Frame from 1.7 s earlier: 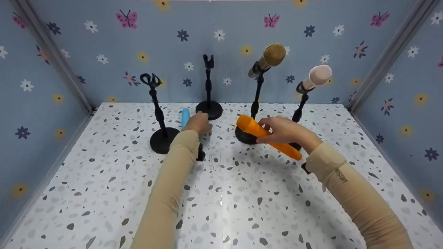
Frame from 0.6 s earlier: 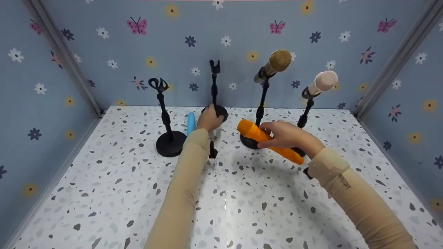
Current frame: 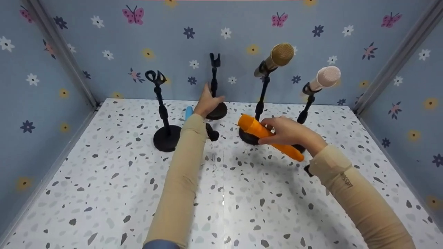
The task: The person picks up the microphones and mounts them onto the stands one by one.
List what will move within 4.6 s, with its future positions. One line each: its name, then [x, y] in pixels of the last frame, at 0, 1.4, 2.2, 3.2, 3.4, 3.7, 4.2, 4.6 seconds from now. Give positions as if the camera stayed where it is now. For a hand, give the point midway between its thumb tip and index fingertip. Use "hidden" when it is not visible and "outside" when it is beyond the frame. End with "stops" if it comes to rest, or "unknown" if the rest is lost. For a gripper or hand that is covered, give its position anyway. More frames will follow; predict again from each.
orange microphone: [269, 137] [266, 136] [259, 130] [257, 114] [259, 114] [259, 115] [261, 104] [264, 89]
black microphone stand: [214, 87] [221, 114] [221, 124] [224, 125] stops
left hand: [211, 86] [219, 109] [220, 120] [224, 122] [225, 121] [225, 122] [224, 116] [226, 110]
right hand: [254, 133] [251, 132] [246, 125] [246, 111] [248, 110] [247, 112] [250, 104] [250, 87]

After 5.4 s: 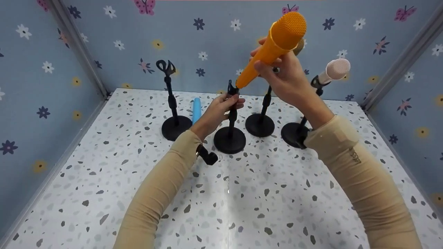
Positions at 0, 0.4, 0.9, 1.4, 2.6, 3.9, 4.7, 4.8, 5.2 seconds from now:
orange microphone: [269, 51] [253, 48] [248, 52] [247, 55] [243, 64] [240, 77] [243, 80] stops
right hand: [251, 52] [237, 51] [232, 55] [230, 60] [235, 60] [231, 76] [233, 80] stops

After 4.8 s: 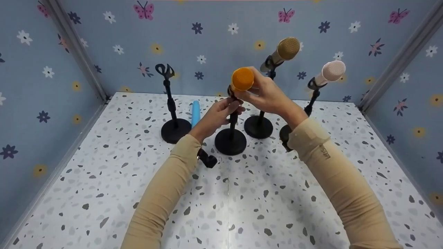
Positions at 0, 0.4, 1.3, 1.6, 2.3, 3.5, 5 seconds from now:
left hand: [235, 101] [235, 102] [235, 106] [235, 105] [235, 108] [236, 109] [236, 116]
right hand: [231, 82] [231, 82] [235, 87] [242, 103] [235, 142] stops

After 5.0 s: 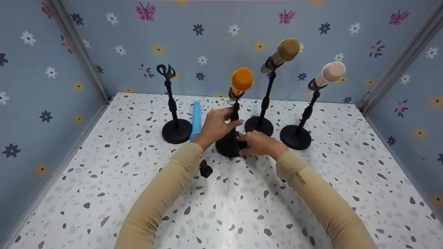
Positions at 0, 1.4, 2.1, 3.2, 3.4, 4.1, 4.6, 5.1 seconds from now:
orange microphone: [240, 83] [241, 71] [242, 68] [241, 67] [242, 66] [241, 66] stops
left hand: [236, 117] [235, 101] [236, 99] [237, 97] [237, 97] [236, 97] stops
right hand: [233, 143] [233, 145] [233, 146] [233, 143] [231, 134] [229, 115] stops

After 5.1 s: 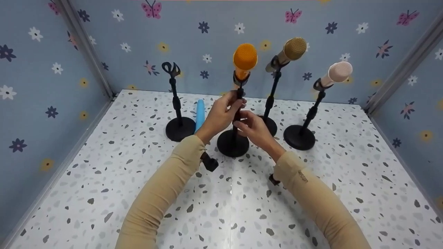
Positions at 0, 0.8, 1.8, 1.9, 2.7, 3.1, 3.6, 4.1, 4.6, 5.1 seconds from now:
left hand: [238, 97] [239, 100] [238, 102] [238, 102] [237, 99] [231, 111] [226, 131] [222, 146] stops
right hand: [230, 115] [228, 116] [228, 117] [228, 117] [228, 118] [235, 126] [235, 141] [236, 148] stops

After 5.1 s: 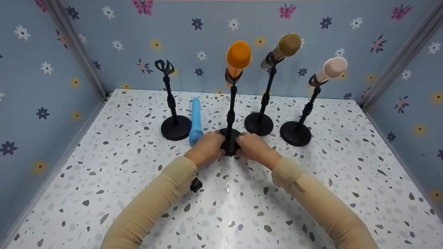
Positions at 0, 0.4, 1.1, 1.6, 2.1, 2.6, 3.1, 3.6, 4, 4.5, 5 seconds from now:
orange microphone: [236, 62] [234, 60] [227, 50] [225, 46] stops
black microphone stand: [231, 113] [230, 112] [225, 101] [223, 97] stops
left hand: [218, 145] [218, 144] [214, 130] [213, 124] [213, 123] [212, 125] [207, 120] [186, 120] [172, 125] [169, 128] [169, 128]
right hand: [232, 146] [232, 144] [228, 132] [227, 128] [226, 127] [226, 127] [226, 126] [225, 127] [224, 127] [221, 129] [210, 128]

